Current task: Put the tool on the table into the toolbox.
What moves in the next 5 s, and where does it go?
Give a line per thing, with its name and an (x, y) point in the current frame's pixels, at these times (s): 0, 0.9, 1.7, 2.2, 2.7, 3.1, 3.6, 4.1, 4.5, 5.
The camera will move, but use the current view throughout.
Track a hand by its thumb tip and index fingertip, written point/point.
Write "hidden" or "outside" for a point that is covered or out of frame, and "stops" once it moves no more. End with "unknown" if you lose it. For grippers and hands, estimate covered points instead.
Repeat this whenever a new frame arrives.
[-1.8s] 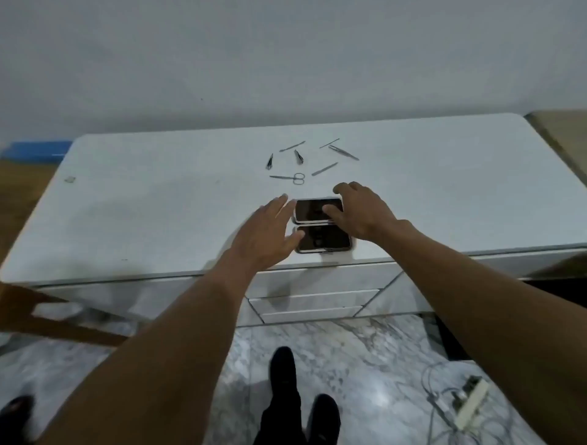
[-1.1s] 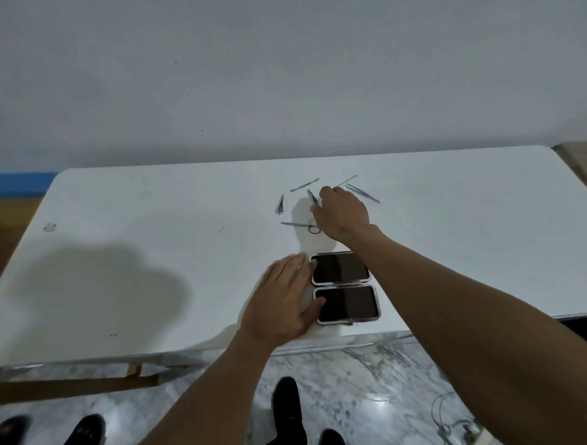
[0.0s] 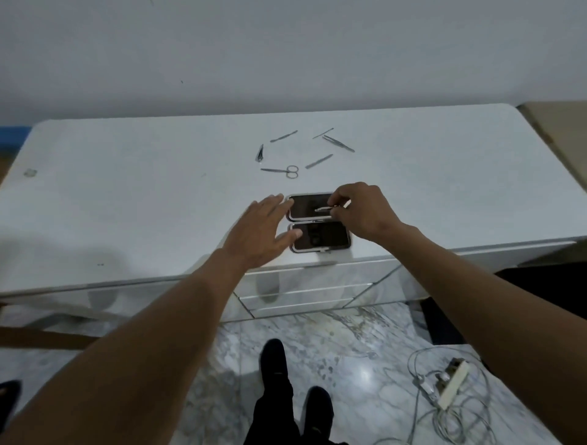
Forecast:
straight-edge nail clipper: (327, 209) (328, 238) (314, 238) stops
slanted nail clipper: (260, 153) (260, 153) (260, 153) (260, 153) (265, 155) (271, 157) (327, 205) (332, 222) (331, 225) (318, 226)
left hand: (299, 229)/(289, 197) (292, 241)/(287, 207) stops
right hand: (335, 208)/(331, 204) (337, 237)/(329, 236) (326, 230)/(320, 228) (285, 171)/(283, 172) (265, 154)/(266, 157) (279, 156)/(276, 151) (338, 206)/(330, 202) (344, 218)/(337, 218) (347, 220)/(339, 223) (332, 223)/(325, 224)

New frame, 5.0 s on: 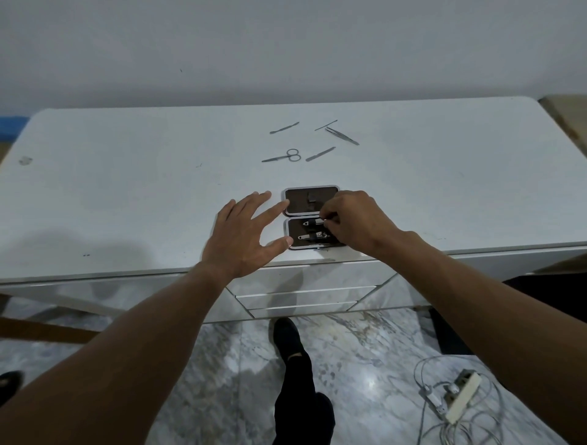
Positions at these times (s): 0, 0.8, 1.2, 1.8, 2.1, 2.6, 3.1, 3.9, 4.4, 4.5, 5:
small manicure scissors: (283, 157) (283, 157) (283, 157) (281, 151) (281, 149) (299, 168) (341, 227) (338, 227) (320, 228) stops
right hand: (330, 219)/(324, 220) (322, 219)/(314, 217) (322, 196)/(319, 200) (298, 147)/(302, 152) (299, 145)/(299, 148) (319, 169)/(325, 170) (359, 222)/(363, 221) (356, 218)/(359, 219) (341, 217)/(342, 217) (341, 217)/(342, 217) (341, 219)/(341, 222)

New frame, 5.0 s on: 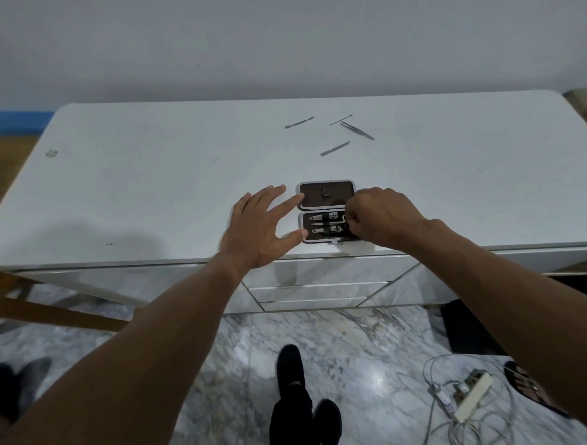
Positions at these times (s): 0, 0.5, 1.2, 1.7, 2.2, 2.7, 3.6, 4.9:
metal tweezers: (358, 130) (358, 130) (358, 130) (358, 130) (350, 125) (354, 137) (348, 198) (336, 193)
right hand: (356, 214)/(356, 217) (353, 214)/(354, 219) (358, 201)/(356, 207) (357, 168)/(361, 164) (362, 127)/(361, 128) (363, 138)/(366, 134) (351, 201)/(352, 196) (353, 187)/(344, 187)

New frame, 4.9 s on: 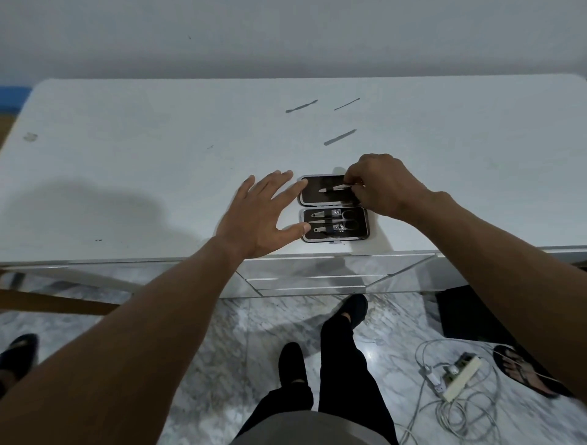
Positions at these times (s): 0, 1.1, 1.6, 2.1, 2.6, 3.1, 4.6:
metal tweezers: (339, 188) (330, 191) stops
metal cuticle pusher: (302, 106) (302, 106) (302, 106) (302, 106) (302, 106) (291, 110) (351, 183)
right hand: (358, 183)/(349, 182) (351, 185)/(346, 187) (344, 184)/(336, 185) (351, 168)/(349, 171) (316, 114)/(312, 107) (305, 102)/(299, 98) (367, 180)/(348, 179)

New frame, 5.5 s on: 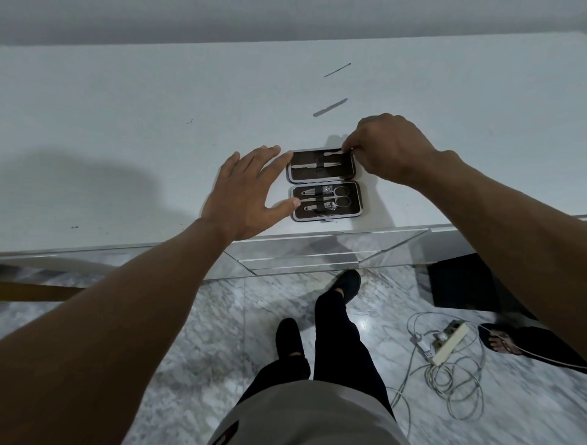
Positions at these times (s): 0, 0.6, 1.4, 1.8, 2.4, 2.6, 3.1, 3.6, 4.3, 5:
metal cuticle pusher: (341, 152) (335, 155) (316, 157) stops
flat metal nail file: (330, 107) (330, 107) (330, 107) (330, 107) (330, 107) (330, 107) (330, 107) (326, 111) (320, 105) (334, 131)
right hand: (363, 145)/(342, 146) (353, 147)/(336, 149) (337, 149)/(329, 150) (337, 148)/(327, 151) (335, 147)/(328, 149) (336, 147)/(329, 150) (344, 129)/(340, 126) (343, 103)/(333, 103) (335, 118)/(337, 104) (348, 134)/(337, 134)

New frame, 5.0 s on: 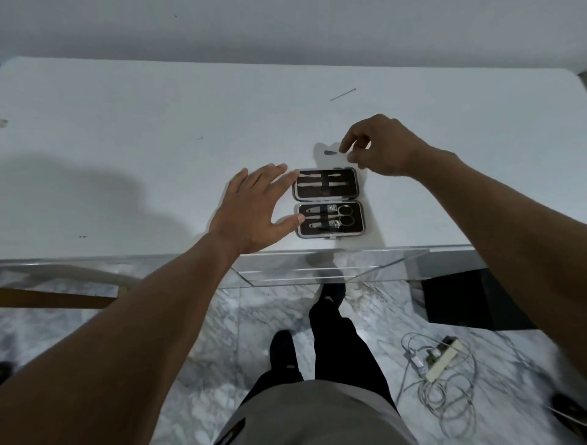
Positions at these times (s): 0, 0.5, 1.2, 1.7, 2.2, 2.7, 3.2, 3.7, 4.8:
flat metal nail file: (340, 152) (350, 191) (339, 190) (333, 190) (335, 190) (326, 190) stops
right hand: (354, 155)/(343, 155) (360, 188)/(357, 186) (359, 184)/(343, 187) (353, 183)/(340, 183) (358, 186)/(348, 188) (347, 186)/(340, 181) (351, 183)/(342, 183) (357, 122)/(354, 127) (358, 94)/(354, 89)

